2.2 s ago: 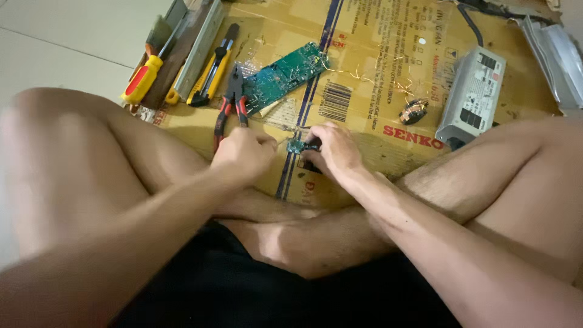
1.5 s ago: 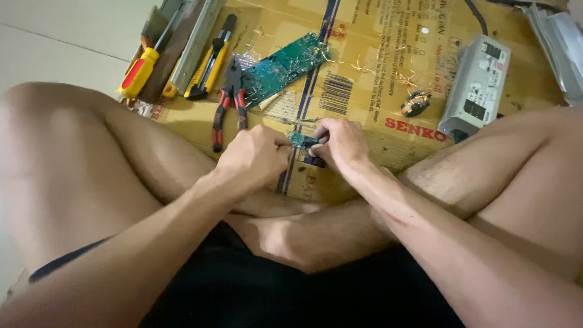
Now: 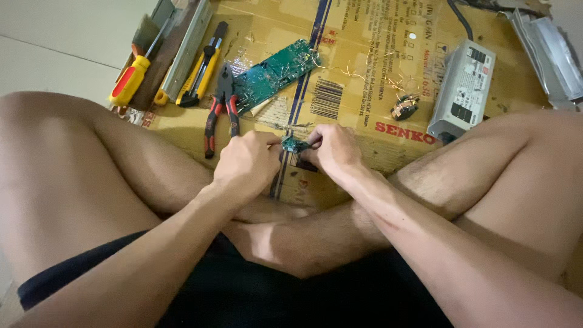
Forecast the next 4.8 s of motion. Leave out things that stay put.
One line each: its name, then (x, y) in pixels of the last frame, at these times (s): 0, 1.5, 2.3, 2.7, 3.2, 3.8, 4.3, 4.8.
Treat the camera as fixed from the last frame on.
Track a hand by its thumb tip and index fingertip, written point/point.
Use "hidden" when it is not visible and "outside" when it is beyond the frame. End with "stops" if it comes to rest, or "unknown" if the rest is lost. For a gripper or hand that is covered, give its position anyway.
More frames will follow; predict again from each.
small circuit board piece: (294, 145) (292, 145) (291, 145) (292, 146) (304, 148) (297, 146) (286, 133) (322, 141)
thin screwdriver with amber handle: hidden (281, 162) (281, 156) hidden hidden hidden (265, 129) (298, 161)
left hand: (275, 148)/(282, 145) (274, 171)/(283, 174) (270, 157)/(282, 155) (275, 169)/(278, 173) (284, 156)/(293, 159) (284, 156)/(292, 158) (259, 134)/(266, 128) (293, 167)/(299, 165)
right hand: (302, 155)/(306, 145) (305, 154)/(300, 153) (302, 155)/(300, 149) (306, 156)/(303, 147) (310, 150)/(312, 149) (308, 157)/(309, 152) (286, 132)/(282, 120) (316, 155)/(326, 134)

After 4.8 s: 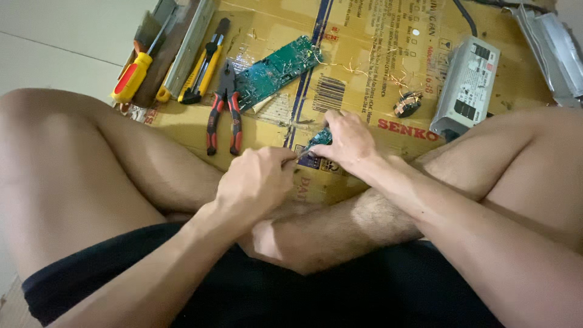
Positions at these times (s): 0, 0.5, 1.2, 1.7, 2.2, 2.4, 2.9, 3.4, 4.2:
small circuit board piece: (321, 138) (319, 139) (321, 138) (327, 134) (331, 124) (327, 119) (326, 122) (330, 117) hidden
thin screwdriver with amber handle: (297, 159) hidden hidden (278, 167) stops
red and black pliers: (226, 100) (226, 100) (226, 100) (226, 100) (246, 88) (287, 108) (299, 126) (303, 124) (299, 133)
left hand: (292, 165)/(297, 162) (284, 164)/(292, 168) (305, 156)/(313, 161) (263, 133)/(257, 146) (229, 111)/(223, 105) (259, 128)/(258, 118) (279, 158)/(269, 134) (297, 137)/(280, 142) (269, 158)/(280, 125)
right hand: (315, 152)/(325, 131) (317, 149)/(323, 131) (318, 150)/(329, 128) (317, 147)/(318, 140) (332, 123)/(323, 122) (329, 123)/(325, 121) (324, 125)/(321, 123) (333, 100)/(325, 117) (347, 103)/(324, 124)

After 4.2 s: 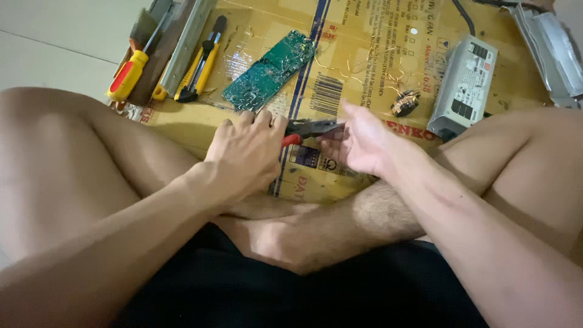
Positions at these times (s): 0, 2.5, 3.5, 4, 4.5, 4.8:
thin screwdriver with amber handle: (276, 167) (276, 167) (271, 116) stops
red and black pliers: (297, 133) (307, 125) (360, 94) stops
silver metal casing cover: (551, 52) outside (406, 19) (406, 19) (408, 4) (412, 6)
left hand: (267, 158)/(278, 125) (310, 132)/(296, 120) (272, 135)/(264, 123) (266, 137)/(261, 127) (268, 129)/(260, 130) (268, 132)/(261, 128)
right hand: (345, 103)/(322, 124) (488, 9)/(488, 6) (437, 73)/(444, 72) (437, 61)/(437, 59) (459, 1)/(455, 1) (471, 36)/(459, 36)

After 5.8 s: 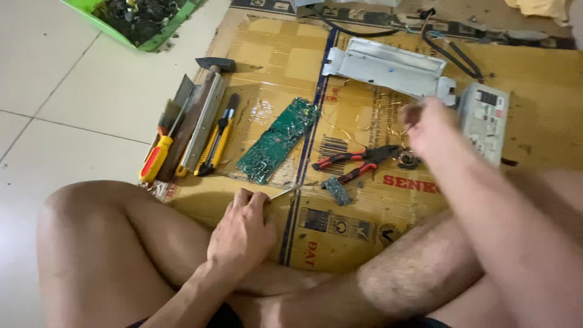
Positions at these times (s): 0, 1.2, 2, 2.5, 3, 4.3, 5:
small circuit board piece: (335, 190) (327, 201) (303, 208) (305, 204) (304, 205) (322, 176) (316, 205)
thin screwdriver with amber handle: (271, 199) (259, 218) hidden hidden hidden hidden (254, 201)
long green circuit board: (279, 140) (279, 140) (279, 140) (279, 140) (279, 140) (284, 155) (272, 183)
left hand: (271, 214)/(265, 211) (271, 220)/(262, 220) (275, 243)/(283, 242) (278, 228)/(280, 233) (280, 223)/(291, 220) (272, 184)/(261, 178) (262, 204)/(257, 198)
right hand: (419, 104)/(415, 105) (328, 194)/(327, 184) (310, 216)/(308, 197) (309, 212)/(311, 202) (309, 211)/(312, 200) (322, 192)/(331, 190) (318, 219)/(315, 212)

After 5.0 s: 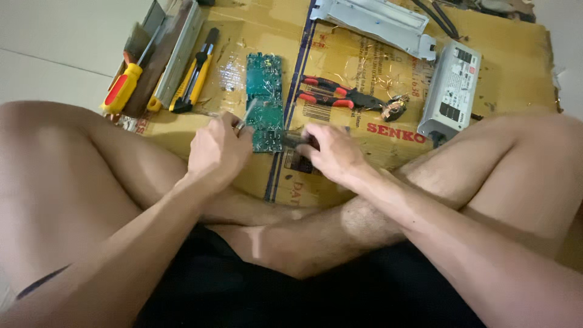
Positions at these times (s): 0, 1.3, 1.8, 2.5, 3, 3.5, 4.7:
small circuit board piece: (302, 140) (299, 156) (298, 155) (303, 152) (297, 161) (287, 158) (291, 157)
thin screwdriver with amber handle: (241, 124) hidden hidden hidden hidden (276, 159) (279, 153)
left hand: (247, 135)/(240, 132) (279, 166)/(284, 176) (277, 170)/(285, 176) (288, 171)/(295, 160) (280, 178)/(286, 167) (275, 179)/(279, 180) (276, 167)/(286, 167)
right hand: (304, 156)/(301, 150) (301, 155)/(304, 166) (302, 153)/(306, 165) (305, 149)/(309, 161) (302, 161)/(305, 170) (292, 157)/(296, 171) (301, 158)/(301, 170)

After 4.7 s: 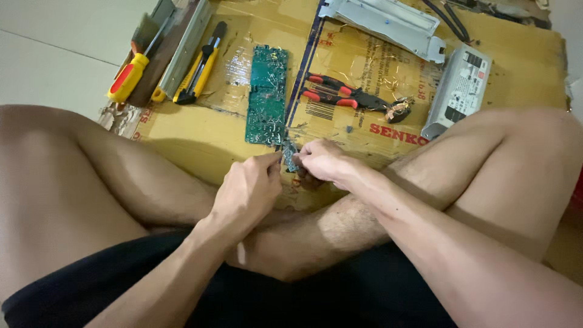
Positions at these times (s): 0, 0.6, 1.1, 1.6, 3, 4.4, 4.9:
left hand: (274, 165)/(285, 165) (274, 169)/(286, 167) (286, 166)/(294, 165) (283, 175)/(286, 169) (277, 161)/(286, 163) stops

